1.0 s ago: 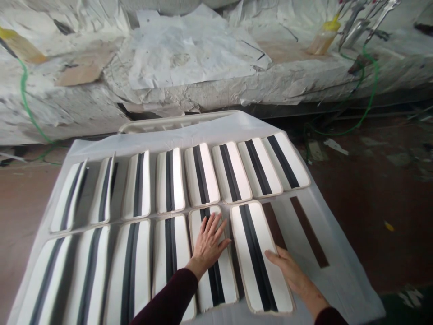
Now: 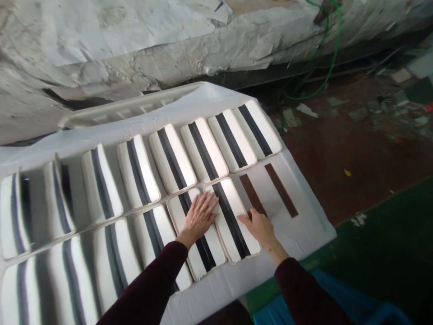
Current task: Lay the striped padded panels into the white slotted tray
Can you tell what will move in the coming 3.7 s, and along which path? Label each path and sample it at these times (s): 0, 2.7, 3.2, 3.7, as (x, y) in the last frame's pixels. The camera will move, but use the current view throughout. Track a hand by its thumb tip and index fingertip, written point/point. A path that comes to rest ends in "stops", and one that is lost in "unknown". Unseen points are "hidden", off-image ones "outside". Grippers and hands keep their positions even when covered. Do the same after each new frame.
white padded panel with black stripe: (231, 219) (253, 221) stops

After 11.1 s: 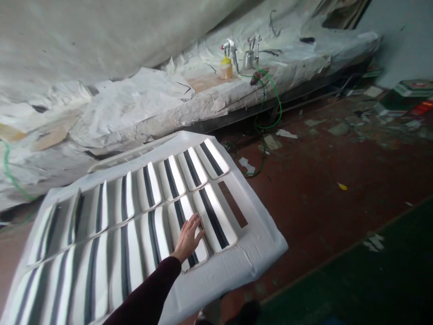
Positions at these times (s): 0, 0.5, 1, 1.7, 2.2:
left hand: (202, 230)/(201, 218) (214, 212)/(214, 198) (215, 205)/(214, 192) (221, 197)/(218, 186) (222, 196)/(220, 186)

